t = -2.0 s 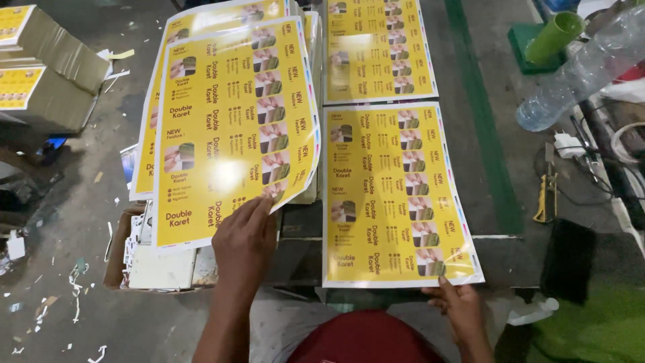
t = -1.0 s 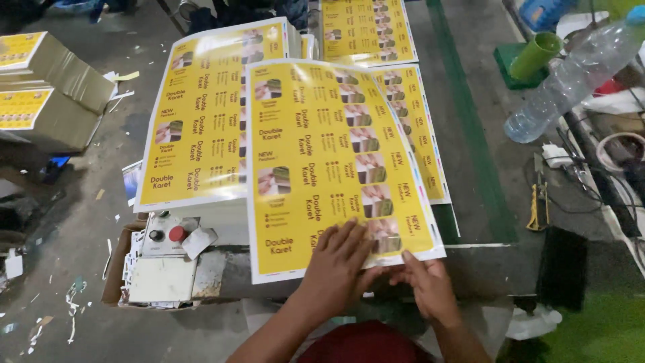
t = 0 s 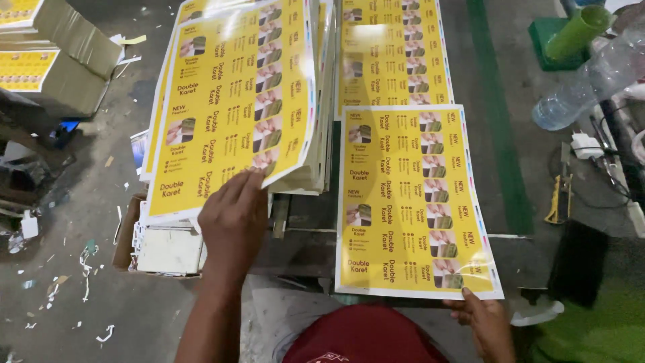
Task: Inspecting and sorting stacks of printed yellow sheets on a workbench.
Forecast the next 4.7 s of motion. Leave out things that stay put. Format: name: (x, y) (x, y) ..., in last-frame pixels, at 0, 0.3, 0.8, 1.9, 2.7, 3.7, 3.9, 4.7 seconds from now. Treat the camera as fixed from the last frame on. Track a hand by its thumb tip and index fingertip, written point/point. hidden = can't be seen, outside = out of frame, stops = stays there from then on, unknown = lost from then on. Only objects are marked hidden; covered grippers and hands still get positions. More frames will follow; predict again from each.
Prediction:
yellow printed sheet: (411, 197) (402, 197) (390, 56) (390, 56) (390, 56) (390, 56) (390, 56) hidden
yellow printed sheet: (235, 109) (240, 120) (230, 127) (408, 186) (405, 198) (424, 130) stops
yellow printed sheet: hidden hidden hidden (225, 85) (238, 121) (320, 163) (336, 163) (423, 196)
yellow printed sheet: hidden hidden hidden hidden hidden (196, 92) (196, 92) (229, 96)
left hand: (260, 187)/(258, 171) (272, 207)/(271, 193) (266, 214)/(268, 192) (285, 194)/(254, 157) (272, 203)/(269, 190) (387, 263)/(382, 240) (371, 261)/(364, 228) (248, 184)/(247, 172)
right hand: (468, 293)/(460, 293) (458, 287)/(450, 286) (459, 255)/(457, 247) (484, 279)/(482, 271) (466, 295)/(461, 293) (401, 266)/(394, 246) (422, 254)/(414, 242) (479, 295)/(475, 294)

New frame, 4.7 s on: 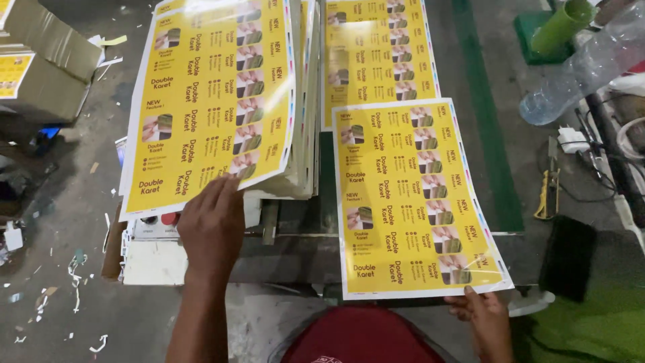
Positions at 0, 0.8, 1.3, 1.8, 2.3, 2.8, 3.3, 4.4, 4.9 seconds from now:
yellow printed sheet: (413, 197) (387, 171) (374, 45) (374, 45) (374, 45) (374, 45) (374, 45) (374, 45) hidden
yellow printed sheet: (214, 101) (225, 120) (274, 157) (352, 175) (410, 197) (402, 199) (391, 163) outside outside
yellow printed sheet: hidden hidden (169, 103) (169, 103) (212, 102) (223, 124) (194, 146) (369, 184) (414, 197)
yellow printed sheet: hidden hidden hidden hidden hidden hidden hidden (198, 95) (209, 105)
left hand: (236, 190)/(234, 178) (265, 206)/(262, 198) (343, 244)/(339, 228) (303, 215)/(291, 192) (260, 203)/(246, 179) (269, 206)/(265, 193) (267, 209)/(262, 198) (261, 192)/(244, 171) (243, 202)/(240, 186)
right hand: (471, 290)/(467, 290) (438, 253)/(434, 247) (399, 266)/(395, 246) (436, 261)/(430, 252) (473, 288)/(467, 286) (457, 287)/(453, 286) (438, 243)/(435, 237) (457, 269)/(454, 264) (469, 291)/(464, 288)

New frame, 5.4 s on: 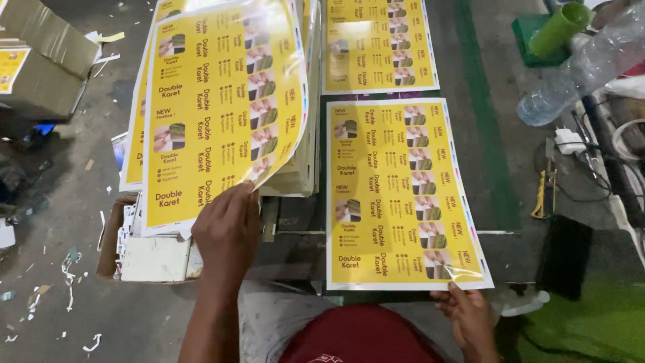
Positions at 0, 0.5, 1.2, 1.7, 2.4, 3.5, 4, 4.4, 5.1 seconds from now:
yellow printed sheet: (401, 192) (388, 154) (448, 110) (448, 110) (448, 110) (448, 110) (448, 110) (448, 110) hidden
yellow printed sheet: (224, 113) (226, 124) (330, 192) (431, 231) (462, 215) (380, 17) stops
yellow printed sheet: hidden hidden (203, 91) (203, 91) (241, 79) (189, 86) (280, 162) (376, 180) (394, 166)
yellow printed sheet: hidden hidden hidden hidden hidden hidden (144, 82) (144, 82) (213, 111)
left hand: (251, 192)/(248, 185) (262, 205)/(260, 197) (378, 282)/(373, 258) (264, 204)/(258, 179) (251, 160)/(249, 154) (247, 160)/(250, 159) (374, 257)/(373, 231) (275, 189)/(274, 185) (263, 196)/(259, 181)
right hand: (455, 286)/(451, 283) (435, 229)/(432, 226) (393, 262)/(386, 249) (468, 288)/(465, 277) (433, 280)/(422, 277) (429, 177)/(427, 174) (391, 235)/(381, 229) (450, 258)/(446, 250) (447, 241)/(442, 235)

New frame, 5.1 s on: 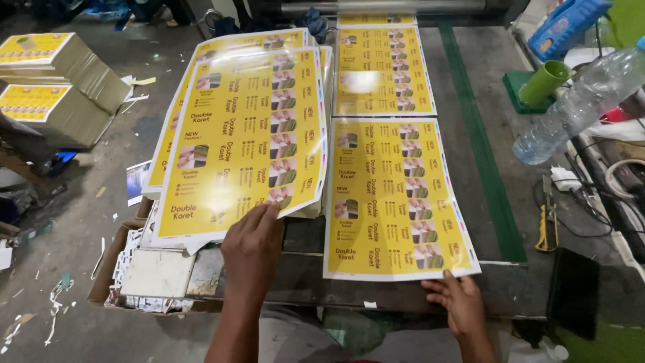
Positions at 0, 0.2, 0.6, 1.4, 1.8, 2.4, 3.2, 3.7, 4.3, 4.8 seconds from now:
yellow printed sheet: (395, 194) (394, 186) (410, 81) (410, 81) (410, 81) (410, 81) (410, 81) (410, 81) hidden hidden
yellow printed sheet: (247, 139) (247, 148) (313, 176) (419, 219) (412, 223) (398, 189) (413, 80) stops
yellow printed sheet: hidden hidden (201, 89) (201, 89) (235, 113) (250, 141) (344, 195) (403, 233) (405, 222) (395, 189)
yellow printed sheet: hidden hidden hidden hidden hidden hidden (239, 101) (239, 101) (261, 138) (258, 147)
left hand: (276, 219)/(273, 204) (275, 225)/(272, 208) (342, 261)/(345, 244) (284, 208)/(255, 174) (253, 187)/(253, 180) (277, 224)/(275, 216) (391, 288)/(387, 264) (276, 208)/(254, 176) (279, 221)/(275, 209) (289, 228)/(288, 216)
right hand: (448, 274)/(442, 268) (444, 258)/(437, 254) (405, 278)/(399, 261) (471, 311)/(463, 303) (465, 321)/(457, 317) (435, 271)/(430, 263) (415, 278)/(407, 265) (475, 321)/(468, 314) (462, 324)/(457, 322) (447, 277)/(439, 270)

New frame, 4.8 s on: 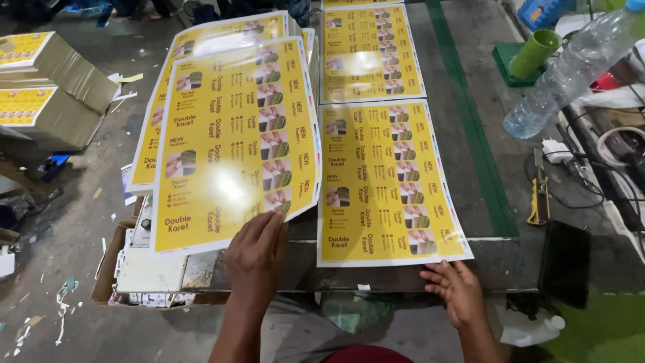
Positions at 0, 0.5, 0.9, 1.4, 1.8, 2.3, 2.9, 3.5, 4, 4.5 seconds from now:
yellow printed sheet: (385, 179) (395, 94) (395, 94) (395, 94) (395, 94) (395, 94) (395, 94) (395, 94) hidden hidden
yellow printed sheet: (237, 144) (311, 188) (354, 216) (412, 226) (402, 222) (388, 190) (372, 76) stops
yellow printed sheet: hidden (201, 100) (201, 100) (221, 116) (244, 136) (241, 146) (330, 182) (406, 215) (407, 217) (389, 200)
yellow printed sheet: hidden hidden hidden hidden hidden hidden (209, 102) (209, 102) (222, 122) (241, 141)
left hand: (280, 224)/(278, 213) (392, 286)/(391, 265) (293, 219)/(287, 232) (252, 204)/(248, 192) (279, 222)/(274, 212) (282, 228)/(280, 217) (391, 284)/(389, 268) (270, 198)/(237, 167) (246, 192)/(245, 184) (275, 220)/(272, 211)
right hand: (446, 264)/(438, 257) (405, 281)/(394, 266) (455, 287)/(446, 281) (484, 316)/(479, 310) (469, 313)/(466, 309) (445, 266)/(439, 261) (407, 287)/(396, 273) (471, 305)/(465, 300) (473, 316)/(467, 312) (447, 294)/(437, 291)

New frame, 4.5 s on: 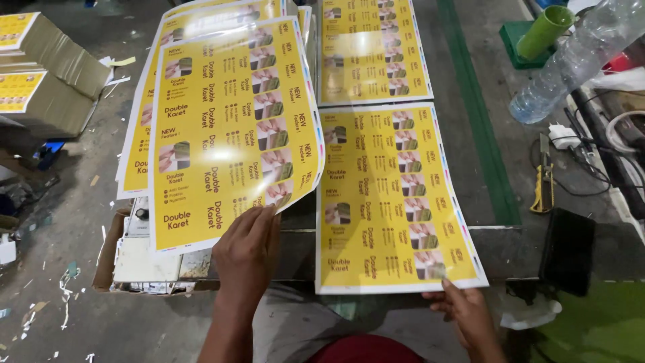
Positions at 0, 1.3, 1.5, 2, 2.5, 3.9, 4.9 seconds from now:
yellow printed sheet: (393, 195) (386, 62) (386, 62) (386, 62) (386, 62) (386, 62) hidden
yellow printed sheet: (234, 133) (353, 202) (393, 217) (403, 210) (386, 187) (370, 55) (370, 55)
yellow printed sheet: hidden (202, 98) (202, 98) (218, 113) (221, 133) (382, 212) (388, 187)
yellow printed sheet: hidden hidden hidden hidden hidden (199, 84) (220, 125)
left hand: (273, 216)/(269, 207) (265, 184)/(247, 164) (260, 183)/(230, 156) (249, 205)/(246, 185) (254, 217)/(251, 200) (261, 180)/(224, 151) (255, 214)/(251, 202)
right hand: (449, 284)/(438, 281) (461, 284)/(453, 275) (485, 299)/(478, 292) (475, 305)/(469, 301) (440, 275)/(436, 268) (472, 294)/(466, 285) (440, 278)/(435, 271)

